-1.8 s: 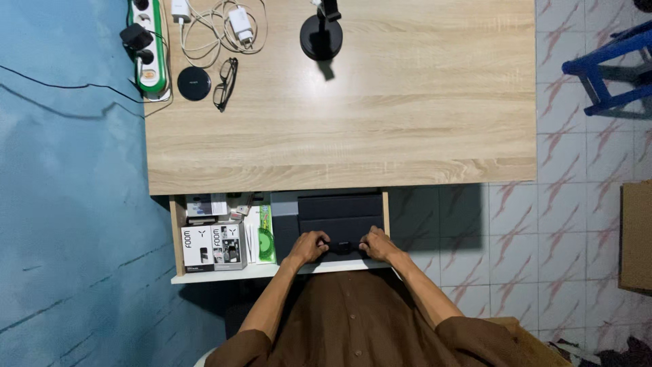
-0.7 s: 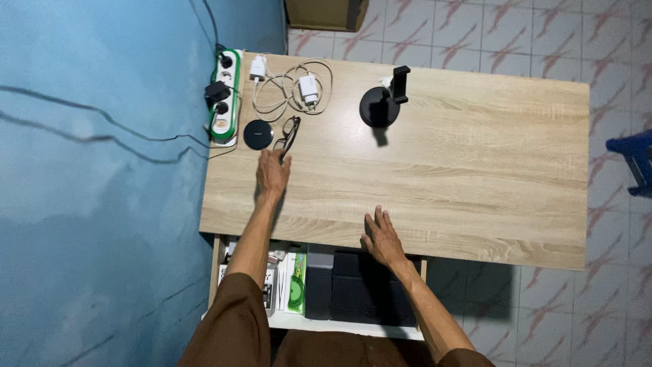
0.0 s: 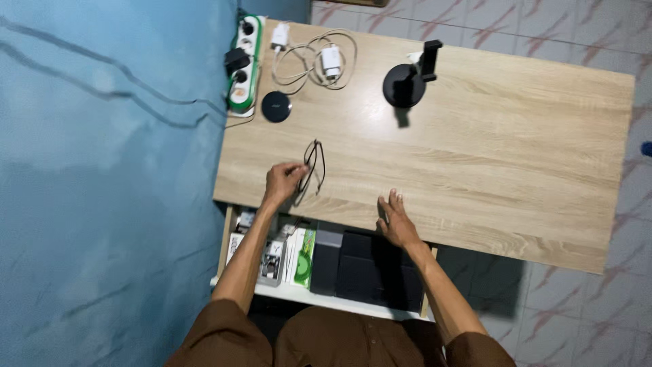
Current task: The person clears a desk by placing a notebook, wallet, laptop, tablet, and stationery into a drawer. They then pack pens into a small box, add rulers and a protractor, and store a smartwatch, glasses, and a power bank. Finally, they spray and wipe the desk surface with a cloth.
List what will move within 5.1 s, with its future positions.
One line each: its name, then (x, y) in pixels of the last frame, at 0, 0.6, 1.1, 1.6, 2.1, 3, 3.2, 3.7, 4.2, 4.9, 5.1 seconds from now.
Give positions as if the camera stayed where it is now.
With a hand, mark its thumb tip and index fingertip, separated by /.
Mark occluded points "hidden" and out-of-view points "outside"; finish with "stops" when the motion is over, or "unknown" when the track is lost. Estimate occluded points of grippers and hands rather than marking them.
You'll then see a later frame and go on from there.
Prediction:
black-framed glasses: (311, 170) (252, 265) (239, 250) stops
round black disc: (276, 106) (276, 106) (276, 106) (276, 106) (281, 107) (264, 261) (265, 256) (273, 257) stops
large white charger with cable: (330, 61) (330, 61) (330, 61) (330, 61) (330, 61) (330, 61) (330, 61) (330, 61) (348, 68) (351, 184) (352, 199)
left hand: (304, 168)/(301, 166) (248, 268)/(243, 266) (239, 256)/(236, 255) (253, 196)/(243, 186) (290, 126)/(284, 103) (267, 278)/(265, 248) (270, 272)/(268, 244) (315, 147)/(313, 121) (346, 100)/(354, 88) (343, 216)/(350, 207) (344, 211)/(332, 193)
right hand: (380, 221)/(381, 197) (377, 226)/(379, 197) (358, 229)/(363, 208) (326, 202)/(334, 182) (332, 211)/(335, 184) (332, 211)/(332, 181) (333, 213)/(333, 184) (359, 199)/(378, 170) (362, 202)/(382, 174) (379, 194)/(388, 183) (361, 207)/(376, 207)

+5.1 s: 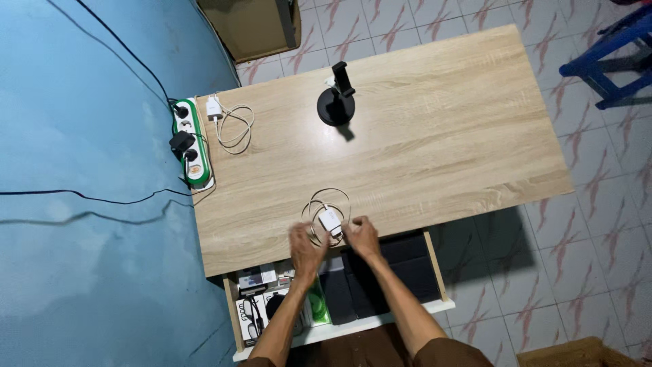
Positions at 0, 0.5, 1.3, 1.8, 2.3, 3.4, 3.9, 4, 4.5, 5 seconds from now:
large white charger with cable: (329, 220) (357, 245) (412, 260) (404, 257) stops
small white charger with cable: (214, 107) (214, 107) (214, 107) (214, 107) (214, 107) (303, 198) (326, 204) (325, 201) (320, 222) (367, 261)
left hand: (327, 235)/(309, 223) (348, 247)/(340, 240) (380, 266)/(376, 259) (292, 222)/(285, 216) (251, 160)/(233, 136) (314, 202)/(288, 185) (327, 211)/(323, 189) (324, 209)/(323, 187) (327, 230)/(316, 214) (349, 275)/(346, 259)
right hand: (342, 224)/(356, 218) (364, 244)/(366, 241) (418, 245)/(419, 246) (378, 227)/(385, 219) (342, 221)/(343, 193) (332, 220)/(347, 202) (339, 211)/(341, 205) (334, 212)/(338, 207) (326, 227)/(331, 220) (368, 265)/(371, 252)

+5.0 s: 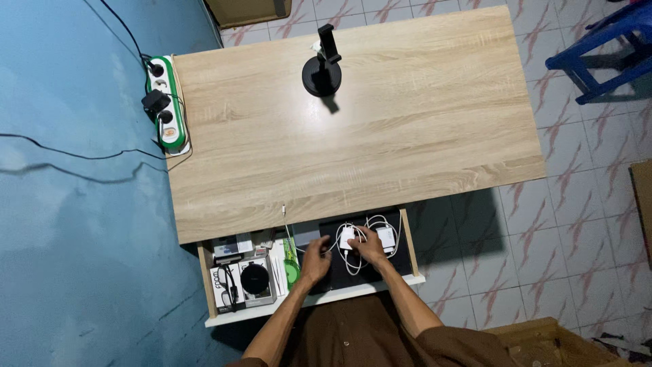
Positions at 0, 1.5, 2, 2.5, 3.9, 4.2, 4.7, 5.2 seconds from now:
black phone stand: (322, 75) (322, 75) (322, 75) (322, 75) (322, 75) (322, 75) (303, 84) (385, 180)
left hand: (329, 251)/(327, 235) (300, 295)/(309, 270) (296, 301)/(302, 294) (291, 290)/(298, 283) (298, 213)/(293, 199) (304, 157)/(294, 139) (305, 158)/(289, 150) (384, 187)/(371, 183)
right hand: (349, 242)/(353, 230) (377, 282)/(347, 253) (380, 285)/(351, 258) (371, 271)/(369, 267) (338, 204)/(348, 187) (327, 107)/(338, 99) (293, 79)/(306, 85) (374, 175)/(374, 176)

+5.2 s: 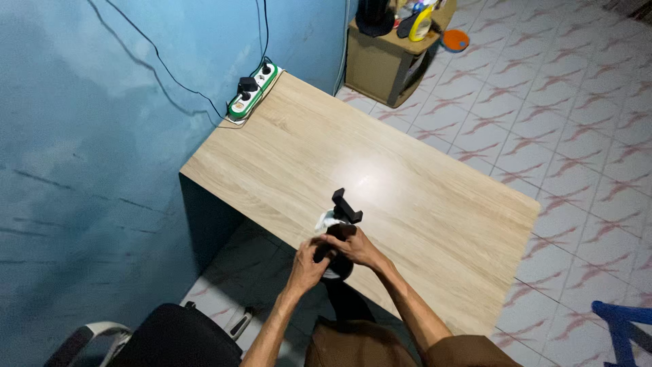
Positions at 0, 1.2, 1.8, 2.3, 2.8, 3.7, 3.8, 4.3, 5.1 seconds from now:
black phone stand: (335, 248) (572, 310) (627, 207) (542, 102) (475, 37) (427, 15) (427, 15) (427, 15) hidden
yellow spray bottle: (421, 24) (421, 24) (421, 24) (421, 24) (421, 24) (421, 24) (418, 26) (419, 33) (551, 90)
dark gray cloth: (405, 28) (405, 28) (405, 28) (405, 28) (405, 28) (405, 28) (405, 28) (406, 32) (529, 65)
left hand: (331, 253)/(327, 243) (570, 303)/(563, 291) (614, 206)/(607, 196) (536, 97)/(528, 94) (464, 43)/(457, 40) (415, 42)/(408, 37) (414, 42)/(408, 38) (415, 49)/(409, 55) (540, 112)/(541, 125)
right hand: (328, 235)/(329, 238) (606, 318)/(608, 302) (632, 190)/(627, 186) (538, 90)/(534, 88) (474, 38)/(471, 36) (423, 50)/(423, 43) (423, 59)/(421, 54) (399, 61)/(397, 58) (481, 99)/(475, 103)

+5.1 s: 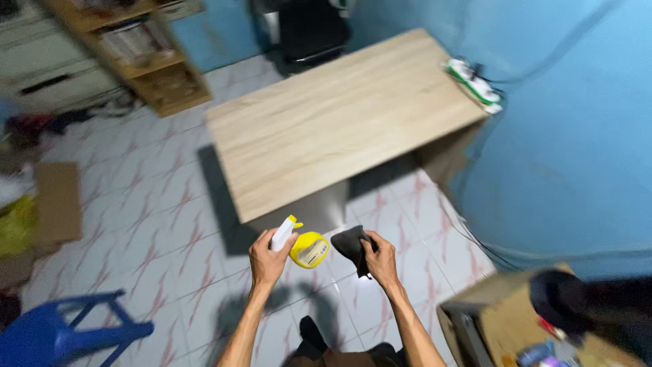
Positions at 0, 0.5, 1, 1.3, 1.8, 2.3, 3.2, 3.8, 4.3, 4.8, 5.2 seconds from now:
yellow spray bottle: (305, 246) (188, 191) (144, 108) (163, 53) (219, 12) (288, 1) outside (383, 33) (385, 22) (393, 48) (393, 57)
dark gray cloth: (351, 247) (210, 175) (179, 105) (189, 64) (223, 23) outside outside (458, 20) (452, 75) (436, 73) (436, 73)
left hand: (295, 237)/(284, 231) (174, 177)/(165, 179) (136, 89)/(131, 95) (160, 38)/(160, 40) outside outside outside (467, 26)/(472, 31) (419, 61)/(421, 72) (426, 70)/(432, 81) (424, 77)/(433, 90)
right hand: (363, 239)/(362, 232) (232, 176)/(234, 170) (201, 100)/(200, 100) (192, 65)/(206, 55) (213, 31)/(234, 25) outside outside (397, 29)/(399, 45) (395, 29)/(393, 42) (420, 61)/(410, 72) (427, 72)/(412, 76)

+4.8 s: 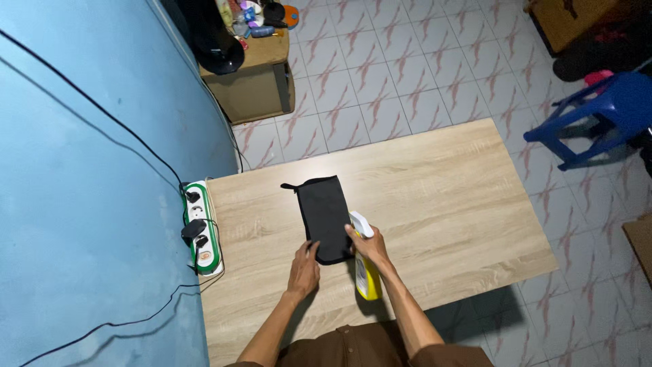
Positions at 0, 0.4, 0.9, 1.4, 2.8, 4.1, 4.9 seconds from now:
yellow spray bottle: (366, 267) (365, 259) (379, 296) (380, 285) (366, 217) (345, 217) (345, 217)
dark gray cloth: (325, 219) (325, 219) (325, 219) (325, 219) (319, 242) (260, 209) (223, 211)
green and white power strip: (202, 228) (202, 228) (202, 228) (202, 228) (202, 228) (194, 218) (174, 209)
left hand: (315, 264)/(316, 241) (311, 270)/(306, 251) (316, 272)/(311, 251) (318, 272)/(312, 253) (290, 216)/(297, 214) (215, 242)/(184, 242) (189, 230)/(155, 224)
right hand: (346, 227)/(351, 232) (339, 218)/(348, 230) (352, 255)/(361, 260) (355, 243)/(361, 248) (352, 205)/(360, 191) (240, 229)/(239, 195) (204, 231)/(203, 201)

